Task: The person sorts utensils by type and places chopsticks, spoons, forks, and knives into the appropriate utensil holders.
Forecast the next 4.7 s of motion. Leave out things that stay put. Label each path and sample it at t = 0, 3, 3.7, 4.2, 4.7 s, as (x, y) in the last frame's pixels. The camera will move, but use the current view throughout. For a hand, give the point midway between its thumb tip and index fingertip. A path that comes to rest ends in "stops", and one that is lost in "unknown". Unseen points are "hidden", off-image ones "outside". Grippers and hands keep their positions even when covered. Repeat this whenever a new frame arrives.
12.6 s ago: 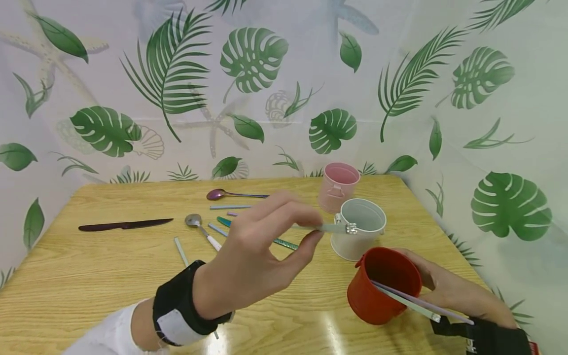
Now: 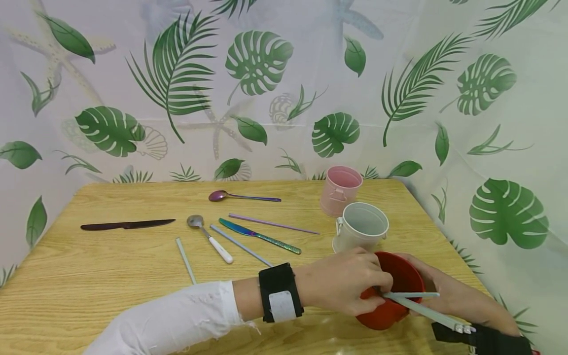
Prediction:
light blue chopstick: (410, 295) (427, 302) stops
left hand: (383, 289) (328, 220) (302, 202) (291, 206) (285, 215)

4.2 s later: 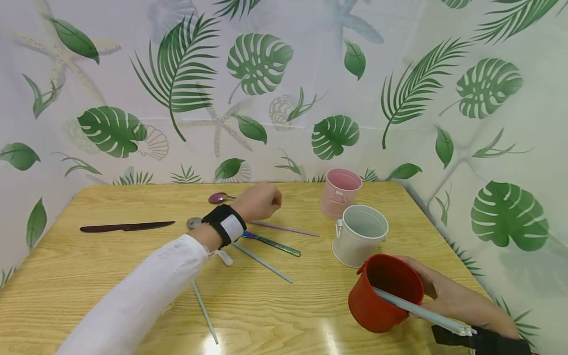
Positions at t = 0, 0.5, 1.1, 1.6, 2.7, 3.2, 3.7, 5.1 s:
purple chopstick: (280, 229) (280, 229) (280, 229) (282, 227) (285, 218) (289, 201) (301, 190) (333, 182)
left hand: (287, 205) (281, 213) (281, 220) (279, 219) (282, 214) (287, 203) (293, 197) (320, 198)

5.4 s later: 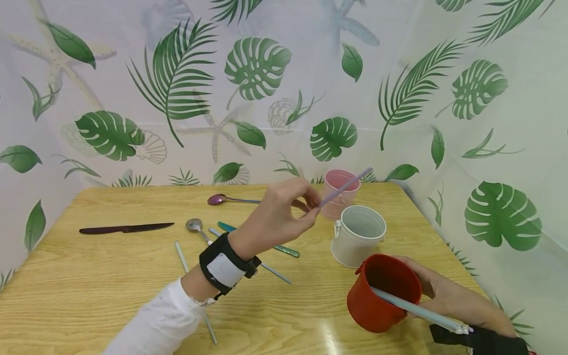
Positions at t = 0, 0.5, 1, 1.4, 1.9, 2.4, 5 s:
purple chopstick: (341, 189) (359, 199) (386, 220) (414, 243) (406, 261) (402, 263) (405, 295)
left hand: (325, 206) (339, 215) (359, 232) (377, 246) (389, 260) (388, 267) (379, 287)

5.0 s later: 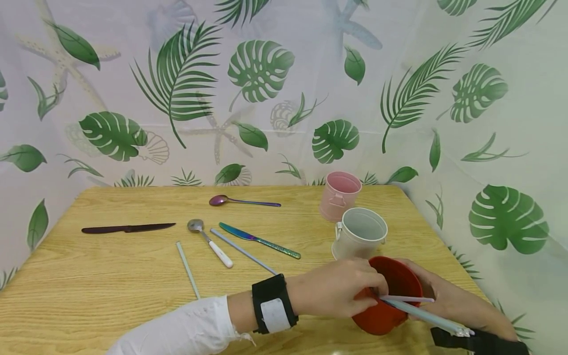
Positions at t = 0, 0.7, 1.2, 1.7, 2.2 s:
purple chopstick: (406, 299) (419, 313) stops
left hand: (380, 291) (379, 294) (367, 274) (328, 257) (293, 242)

